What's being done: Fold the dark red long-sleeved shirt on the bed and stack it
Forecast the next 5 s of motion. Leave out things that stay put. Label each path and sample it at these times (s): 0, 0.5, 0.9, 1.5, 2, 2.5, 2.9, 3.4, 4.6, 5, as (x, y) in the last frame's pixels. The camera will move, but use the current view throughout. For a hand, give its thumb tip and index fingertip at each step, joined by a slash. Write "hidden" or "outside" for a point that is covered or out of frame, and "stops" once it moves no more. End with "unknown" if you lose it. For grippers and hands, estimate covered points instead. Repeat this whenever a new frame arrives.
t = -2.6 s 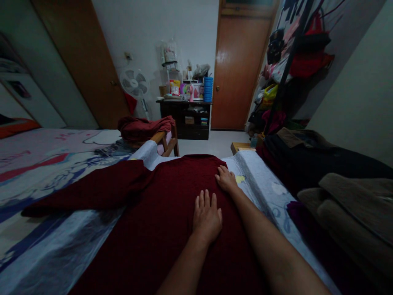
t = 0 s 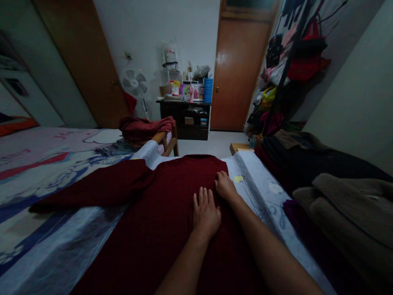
right hand: (216, 180)/(216, 174) (212, 180)/(218, 171) (216, 173)/(223, 167) (221, 194)/(218, 183) (219, 206)/(222, 194) (220, 205)/(228, 192) (217, 194)/(219, 184) (219, 184)/(224, 175) (214, 171)/(220, 165) (216, 171)/(220, 165)

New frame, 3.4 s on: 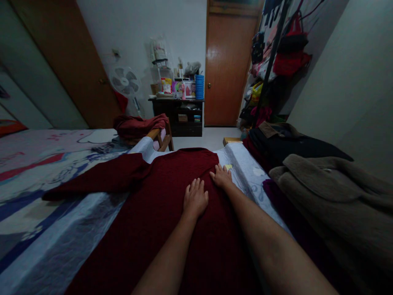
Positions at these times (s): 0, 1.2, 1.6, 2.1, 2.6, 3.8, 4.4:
right hand: (210, 172)/(215, 165) (206, 161)/(212, 156) (208, 161)/(212, 156) (204, 165)/(210, 158) (206, 161)/(211, 156) unknown

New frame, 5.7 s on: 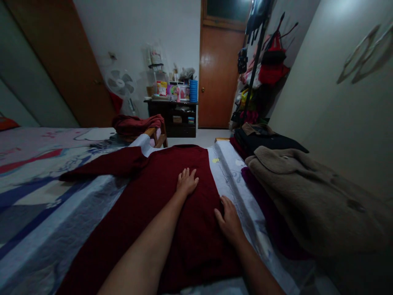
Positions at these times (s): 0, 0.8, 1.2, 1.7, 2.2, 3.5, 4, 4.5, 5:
left hand: (197, 178)/(195, 170) (214, 181)/(214, 183) (210, 184)/(213, 180) (204, 209)/(201, 193) (199, 208)/(199, 196) (205, 232)/(206, 217) (210, 240)/(210, 223) stops
right hand: (216, 210)/(218, 198) (219, 209)/(219, 212) (220, 208)/(220, 212) (219, 208)/(219, 212) (219, 211)/(219, 216) (221, 232)/(222, 231) (221, 232)/(223, 236) (224, 229)/(225, 236) (224, 228)/(223, 232)

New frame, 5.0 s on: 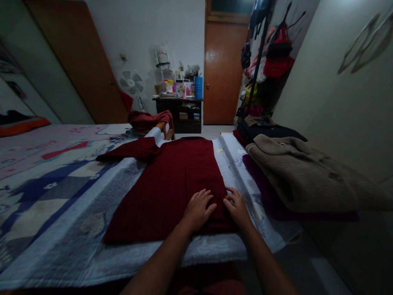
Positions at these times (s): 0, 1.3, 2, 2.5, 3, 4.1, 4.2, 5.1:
right hand: (225, 199)/(224, 203) (228, 200)/(227, 204) (224, 204)/(225, 207) (226, 198)/(223, 202) (225, 199)/(226, 203) (222, 200)/(222, 190) (220, 203)/(221, 190) (212, 183)/(210, 174)

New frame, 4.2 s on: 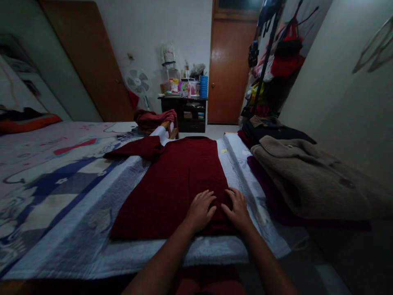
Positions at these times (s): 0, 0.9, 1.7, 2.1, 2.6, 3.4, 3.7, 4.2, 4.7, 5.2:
left hand: (215, 208)/(217, 199) (213, 209)/(216, 198) (205, 175)/(210, 171) (212, 168)/(211, 162) (213, 158)/(211, 154) (217, 155)/(214, 150) (217, 153)/(214, 148) (209, 165)/(208, 159) (203, 189)/(203, 179) (206, 207)/(201, 186)
right hand: (223, 204)/(224, 191) (216, 184)/(214, 174) (211, 182)/(213, 173) (211, 183)/(212, 173) (211, 183)/(213, 173) (211, 183)/(213, 173) (211, 183)/(213, 173) (211, 182)/(213, 172) (211, 181)/(214, 173) (214, 181)/(216, 174)

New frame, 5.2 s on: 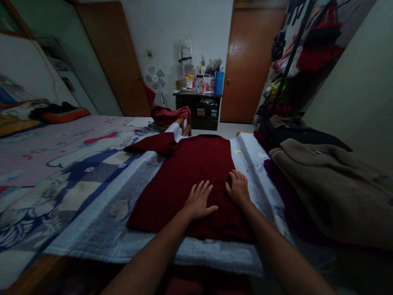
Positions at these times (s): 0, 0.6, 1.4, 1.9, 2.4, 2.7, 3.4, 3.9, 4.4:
dark red long-sleeved shirt: (191, 177) (191, 177) (191, 177) (192, 177) (193, 177) (197, 178) (195, 184) stops
left hand: (218, 209)/(213, 186) (217, 209)/(214, 186) (197, 187)/(196, 176) unknown
right hand: (227, 182)/(229, 175) (222, 193)/(224, 189) (211, 177)/(210, 171) (211, 178)/(210, 173) (211, 179)/(210, 173) (211, 178)/(210, 173) (198, 169)/(197, 168) (192, 166)/(188, 167) (217, 157)/(215, 155)

